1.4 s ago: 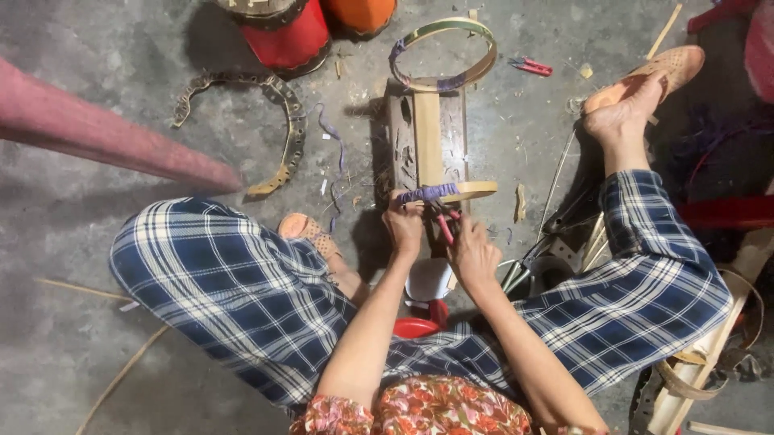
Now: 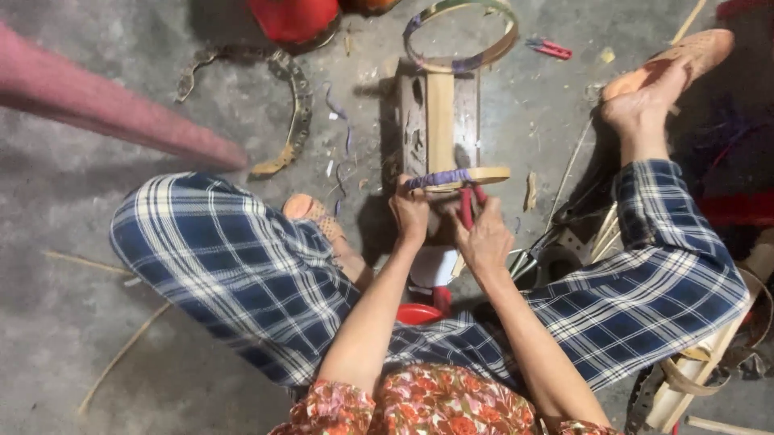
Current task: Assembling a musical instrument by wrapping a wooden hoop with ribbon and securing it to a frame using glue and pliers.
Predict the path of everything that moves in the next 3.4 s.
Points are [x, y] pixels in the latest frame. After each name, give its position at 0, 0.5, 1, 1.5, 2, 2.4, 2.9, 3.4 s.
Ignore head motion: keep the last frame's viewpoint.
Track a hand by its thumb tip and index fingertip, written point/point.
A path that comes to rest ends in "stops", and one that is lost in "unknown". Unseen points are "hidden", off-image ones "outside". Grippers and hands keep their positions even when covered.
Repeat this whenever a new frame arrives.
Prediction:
red-handled pliers: [469, 197] [481, 218] [493, 224] [492, 222] [502, 216] [515, 208] stops
left hand: [417, 187]/[417, 185] [405, 173]/[403, 176] [425, 184]/[415, 164] [421, 195]/[414, 163] [416, 193]/[415, 173] [415, 191]/[415, 174] [417, 187]/[411, 166] [438, 158]/[426, 152]
right hand: [449, 209]/[482, 201] [462, 234]/[487, 241] [474, 238]/[496, 245] [480, 240]/[501, 241] [470, 195]/[499, 162] [478, 188]/[480, 182] [466, 195]/[484, 173] [478, 197]/[477, 191]

